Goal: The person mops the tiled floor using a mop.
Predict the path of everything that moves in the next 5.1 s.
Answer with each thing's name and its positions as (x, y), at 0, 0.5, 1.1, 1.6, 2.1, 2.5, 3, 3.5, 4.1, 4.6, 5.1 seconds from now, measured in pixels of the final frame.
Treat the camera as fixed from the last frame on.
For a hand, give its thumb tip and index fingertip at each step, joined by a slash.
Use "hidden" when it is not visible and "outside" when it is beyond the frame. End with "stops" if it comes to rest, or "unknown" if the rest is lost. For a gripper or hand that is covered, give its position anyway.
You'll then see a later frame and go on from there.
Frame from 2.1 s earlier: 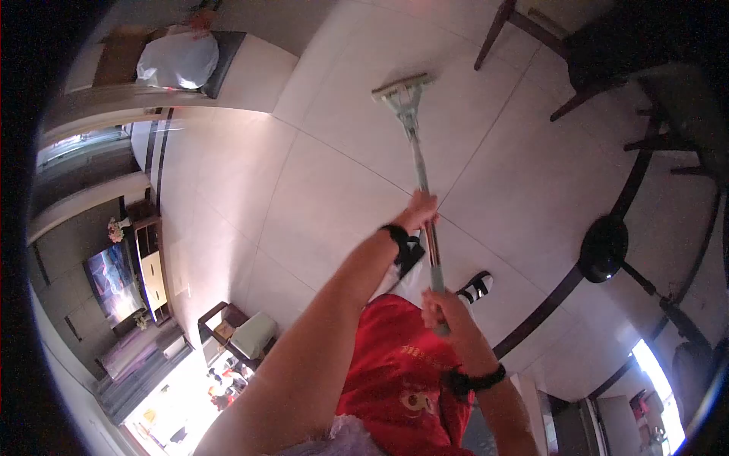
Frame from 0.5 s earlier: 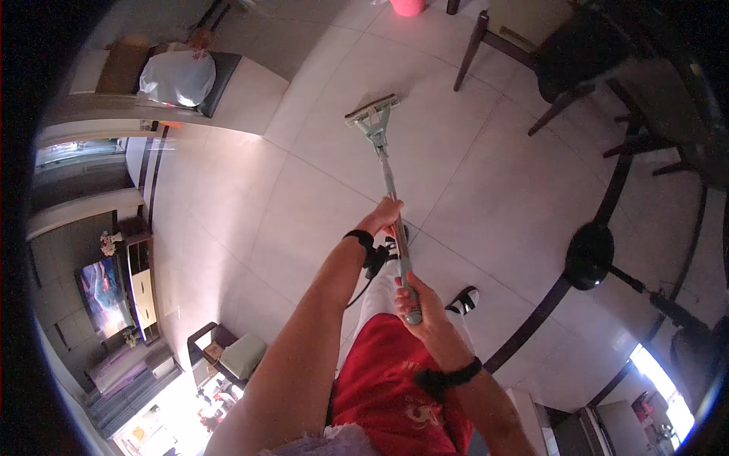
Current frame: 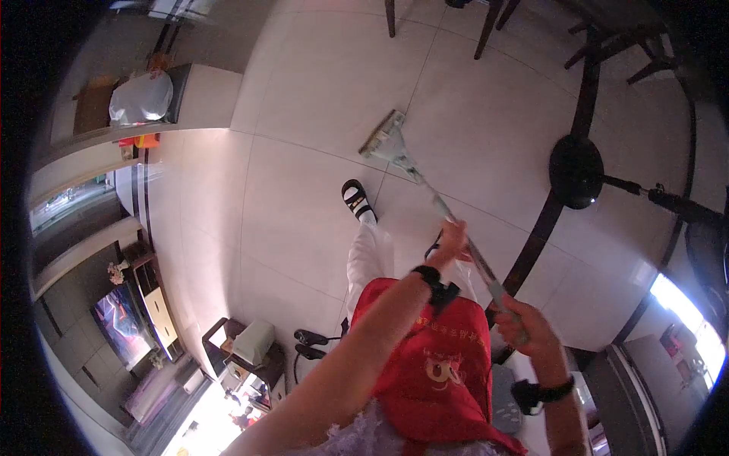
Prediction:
pale green sponge mop: (444, 210) (447, 225) (314, 71) (330, 78) (414, 197) (451, 281) (450, 278) (402, 163) (435, 270) (407, 178) (449, 155)
left hand: (469, 230)/(463, 233) (469, 246)/(459, 246) (342, 86)/(340, 93) (351, 117)/(350, 117) (420, 238)/(420, 235) (457, 316)/(450, 312) (471, 310)/(467, 308) (421, 184)/(417, 187) (450, 297)/(446, 294) (425, 202)/(417, 204) (454, 193)/(451, 185)
right hand: (505, 299)/(495, 307) (501, 355)/(493, 352) (324, 131)/(324, 133) (327, 129)/(331, 132) (428, 310)/(431, 315) (462, 405)/(461, 396) (464, 406)/(467, 405) (422, 267)/(420, 269) (450, 388)/(453, 396) (412, 303)/(417, 315) (468, 259)/(471, 269)

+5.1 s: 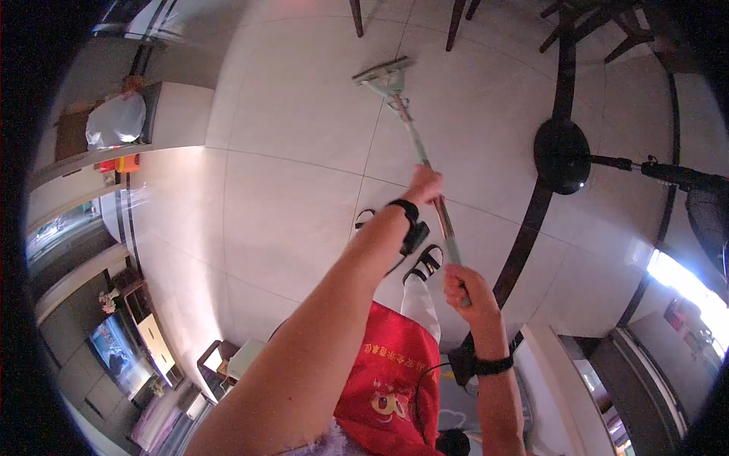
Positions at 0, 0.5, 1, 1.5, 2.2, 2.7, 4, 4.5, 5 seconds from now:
pale green sponge mop: (421, 154) (454, 310) (503, 209) (493, 207) (415, 311) (309, 300) (424, 273) (521, 305) (550, 327)
left hand: (434, 196)/(429, 187) (456, 348)/(452, 345) (509, 226)/(487, 202) (480, 245)/(475, 242) (429, 340)/(429, 333) (351, 294)/(353, 300) (442, 280)/(443, 285) (540, 318)/(536, 322) (563, 330)/(556, 337)
right hand: (453, 267)/(459, 277) (457, 429)/(458, 437) (500, 330)/(488, 342) (494, 305)/(480, 317) (417, 413)/(404, 425) (338, 389)/(337, 400) (492, 346)/(475, 340) (591, 384)/(575, 381) (602, 402)/(575, 404)

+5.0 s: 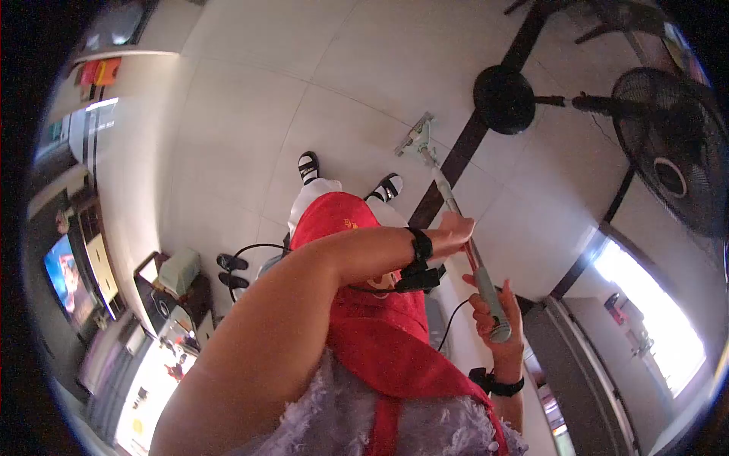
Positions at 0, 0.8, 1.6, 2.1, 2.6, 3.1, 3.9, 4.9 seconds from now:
pale green sponge mop: (449, 198) (470, 195) (426, 125) (290, 84) (203, 82) (162, 64) (146, 92) (170, 110)
left hand: (472, 223)/(464, 230) (474, 258)/(468, 265) (344, 138)/(346, 147) (192, 99)/(195, 107) (120, 109)/(121, 115) (100, 106)/(101, 111) (142, 121)/(158, 132) (205, 103)/(207, 111)
right hand: (508, 283)/(474, 280) (472, 202)/(468, 203) (390, 128)/(396, 134) (275, 107)/(286, 109) (199, 98)/(207, 101) (164, 77)/(169, 80) (136, 117)/(140, 117) (167, 112)/(167, 119)

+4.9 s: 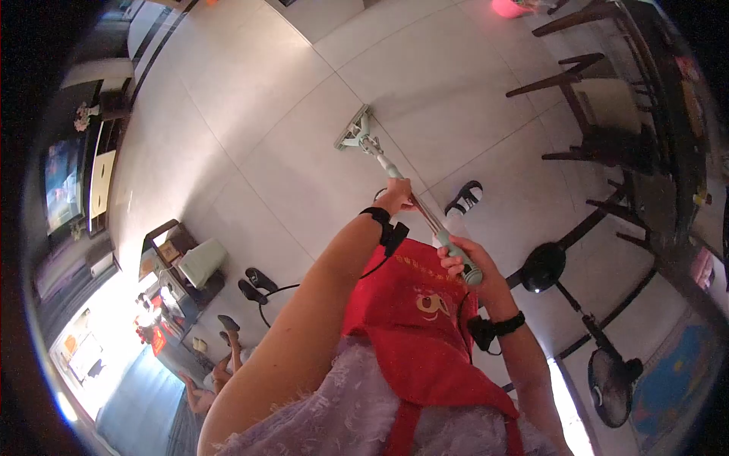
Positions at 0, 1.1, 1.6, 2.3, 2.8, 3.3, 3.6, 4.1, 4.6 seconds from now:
pale green sponge mop: (393, 173) (554, 105) (460, 179) (436, 222) (437, 191) (453, 131) (444, 190) (431, 252) (434, 135)
left hand: (417, 183)/(413, 191) (557, 112)/(558, 117) (478, 203)/(478, 209) (443, 244)/(437, 248) (438, 212)/(432, 217) (451, 151)/(446, 157) (452, 214)/(448, 218) (437, 273)/(436, 284) (437, 150)/(432, 162)
right hand: (454, 242)/(448, 246) (628, 172)/(616, 165) (483, 301)/(494, 272) (443, 326)/(434, 323) (432, 279)/(422, 281) (447, 215)/(440, 219) (440, 288)/(441, 284) (432, 347)/(431, 344) (437, 220)/(427, 223)

